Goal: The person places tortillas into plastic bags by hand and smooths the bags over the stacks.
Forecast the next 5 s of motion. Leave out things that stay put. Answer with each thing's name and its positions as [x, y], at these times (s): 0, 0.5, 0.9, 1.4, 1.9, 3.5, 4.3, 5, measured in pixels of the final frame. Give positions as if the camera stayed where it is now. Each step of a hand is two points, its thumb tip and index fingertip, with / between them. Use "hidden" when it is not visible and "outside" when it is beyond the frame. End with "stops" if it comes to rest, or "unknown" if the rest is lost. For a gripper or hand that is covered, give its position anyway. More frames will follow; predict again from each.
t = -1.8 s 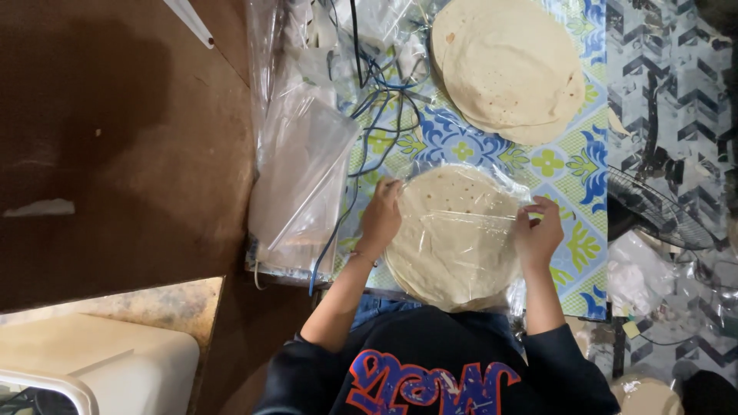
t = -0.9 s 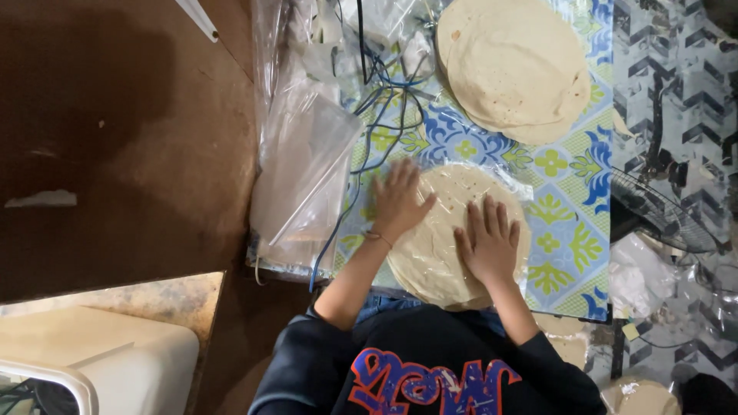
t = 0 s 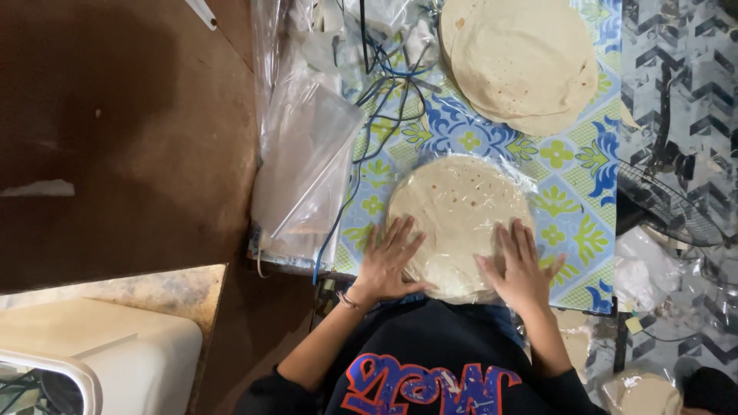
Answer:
tortilla with brown spots: [524, 58] [524, 58] [524, 58] [525, 64] [537, 54] [663, 53] [601, 298] [459, 228]
loose bunch of tortillas: hidden hidden hidden hidden [509, 57] [532, 76] [533, 97] [533, 97]
left hand: [429, 286]/[420, 232] [455, 237]/[441, 193] [431, 220]/[401, 179] [374, 234]/[359, 212] [375, 228]/[362, 205] [480, 120]/[485, 99] [506, 326]/[530, 282] [408, 235]/[394, 215]
right hand: [480, 262]/[503, 227] [461, 207]/[483, 178] [480, 198]/[513, 172] [466, 102]/[476, 76] [531, 53]/[529, 56] outside unknown

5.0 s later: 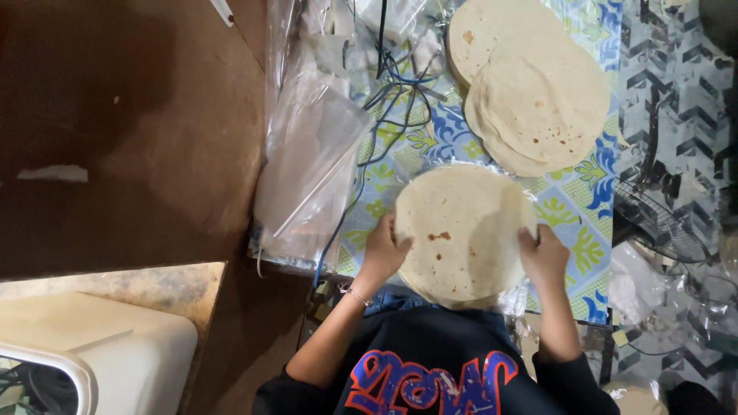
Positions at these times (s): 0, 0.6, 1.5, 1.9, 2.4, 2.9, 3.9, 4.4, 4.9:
clear plastic sheet: hidden [312, 166] [306, 92] [434, 174] [470, 243] [478, 216] [490, 227] [499, 221] [511, 245]
clear plastic sheet: hidden hidden hidden hidden hidden [361, 207] [314, 134] [334, 144] [285, 96]
left hand: [412, 238]/[399, 218] [327, 180]/[307, 159] [257, 137]/[264, 129] [363, 194]/[365, 186] [449, 268]/[439, 243] [323, 204]/[332, 197] [357, 175]/[324, 138] [310, 187]/[307, 183] [314, 153]/[290, 119]
right hand: [525, 231]/[534, 231] [534, 243]/[569, 229] [511, 242]/[529, 225] [462, 253]/[455, 240] [440, 269]/[452, 264] [559, 229]/[558, 230] [503, 244]/[520, 250] [568, 234]/[579, 243] [553, 244]/[540, 243]

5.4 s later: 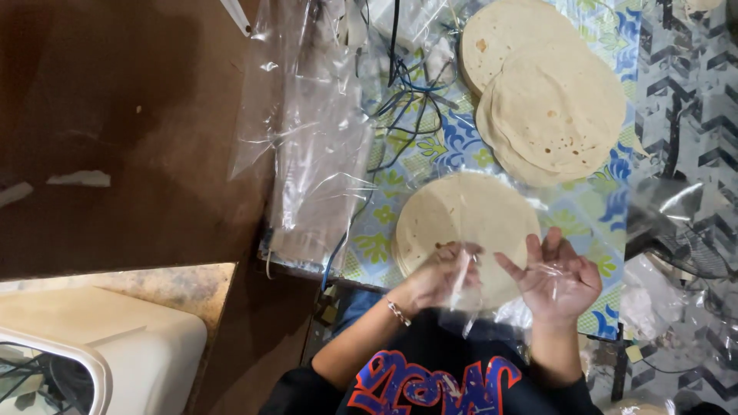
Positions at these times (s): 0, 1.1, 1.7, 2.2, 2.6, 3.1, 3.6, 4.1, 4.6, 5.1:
loose bunch of tortillas: [551, 111] [551, 111] [551, 111] [551, 111] [551, 111] [551, 111] [551, 111] [551, 112] [579, 129] [640, 165]
clear plastic sheet: [519, 248] [469, 230] [472, 233] [475, 228] [473, 230] [477, 219] [470, 220] stops
left hand: [463, 255]/[481, 251] [400, 272]/[384, 248] [393, 271]/[387, 267] [391, 255]/[377, 245] [416, 177]/[407, 175] [409, 168]/[401, 158] [433, 205]/[415, 178] [379, 236]/[385, 228] [409, 225]/[416, 217] [525, 185]/[541, 189]
right hand: [583, 258]/[574, 273] [523, 271]/[552, 250] [527, 281]/[553, 258] [529, 276]/[552, 265] [488, 252]/[511, 228] [496, 243]/[518, 224] [498, 215]/[519, 197] [542, 147]/[552, 139] unknown

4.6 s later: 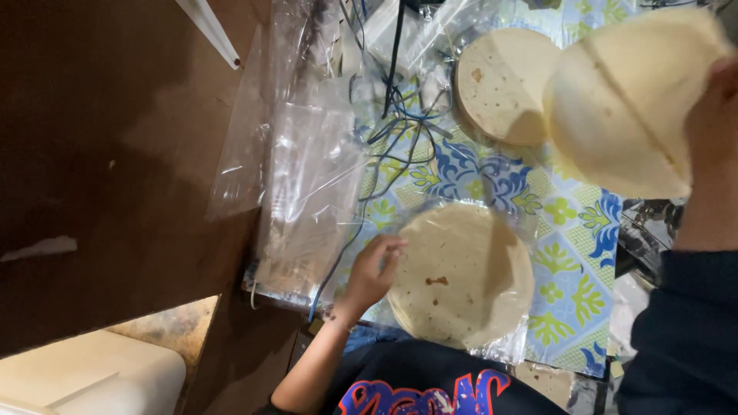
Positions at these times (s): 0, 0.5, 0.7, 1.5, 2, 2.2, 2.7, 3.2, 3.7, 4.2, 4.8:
loose bunch of tortillas: [567, 172] [618, 222] [584, 271] [565, 314] [572, 294] [558, 295] [540, 289] [638, 272] [661, 269] [530, 132] [519, 127]
pale tortilla: hidden hidden hidden hidden hidden hidden [464, 252] [507, 257] [303, 260] [381, 300] [444, 336]
left hand: [397, 251]/[404, 243] [512, 217]/[528, 220] [528, 238]/[534, 232] [584, 357]/[570, 274] [562, 335]/[544, 313] [571, 354]/[560, 333] [575, 370]/[568, 334] [436, 230]/[433, 229] [267, 271]/[266, 230] [334, 335]/[334, 314] [403, 348]/[409, 335]

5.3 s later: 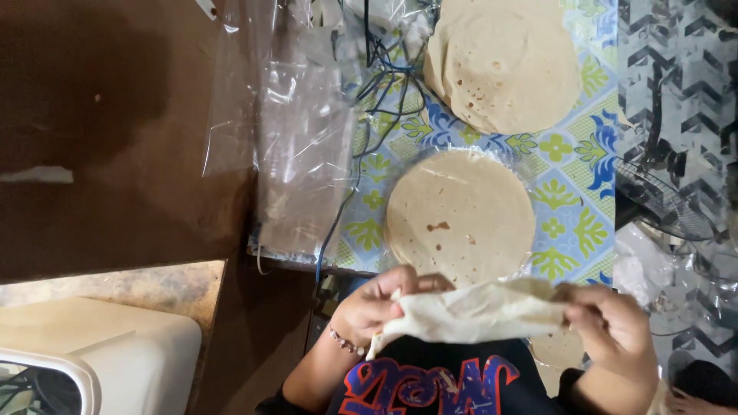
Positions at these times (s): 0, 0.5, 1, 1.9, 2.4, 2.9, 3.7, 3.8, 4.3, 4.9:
clear plastic sheet: [268, 92] [268, 92] [268, 92] [268, 92] [268, 92] [268, 92] [319, 108] [391, 135] [443, 213] [460, 225]
pale tortilla: [475, 312] [459, 230] stops
left hand: [396, 306]/[406, 297] [411, 217]/[401, 198] [442, 242]/[446, 215] [474, 281]/[477, 243] [474, 283]/[476, 243] [445, 249]/[438, 219] [311, 141]/[313, 138] [361, 173]/[371, 165] [389, 201]/[408, 205] [395, 234]/[387, 223]
right hand: [566, 300]/[560, 290] [506, 223]/[527, 213] [516, 192]/[525, 182] [506, 172]/[519, 153] [489, 172]/[496, 162] [465, 228]/[485, 202] [476, 228]/[483, 204] [488, 238]/[480, 202] [519, 235]/[519, 227] [526, 244]/[529, 235]

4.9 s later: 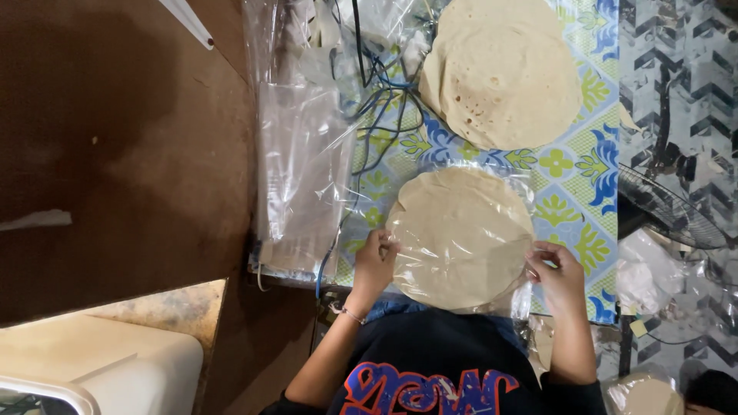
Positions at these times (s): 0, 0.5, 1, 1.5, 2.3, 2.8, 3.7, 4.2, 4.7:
loose bunch of tortillas: [500, 75] [500, 75] [500, 75] [500, 75] [495, 84] [602, 109] [497, 81] [499, 63] [499, 63]
pale tortilla: hidden hidden hidden hidden hidden [543, 119] [422, 200] [441, 248] [434, 254]
left hand: [397, 245]/[389, 233] [391, 271]/[380, 249] [450, 240]/[440, 213] [409, 203]/[384, 188] [428, 202]/[428, 189] [547, 182]/[527, 120] [393, 169]/[402, 144] [414, 191]/[412, 182] [414, 216]/[421, 218]
right hand: [529, 255]/[533, 246] [528, 281]/[532, 277] [495, 211]/[505, 193] [478, 201]/[493, 184] [540, 101]/[540, 103] [683, 64]/[674, 75] [484, 109]/[473, 108] [472, 218]/[462, 203] [505, 269]/[488, 226]

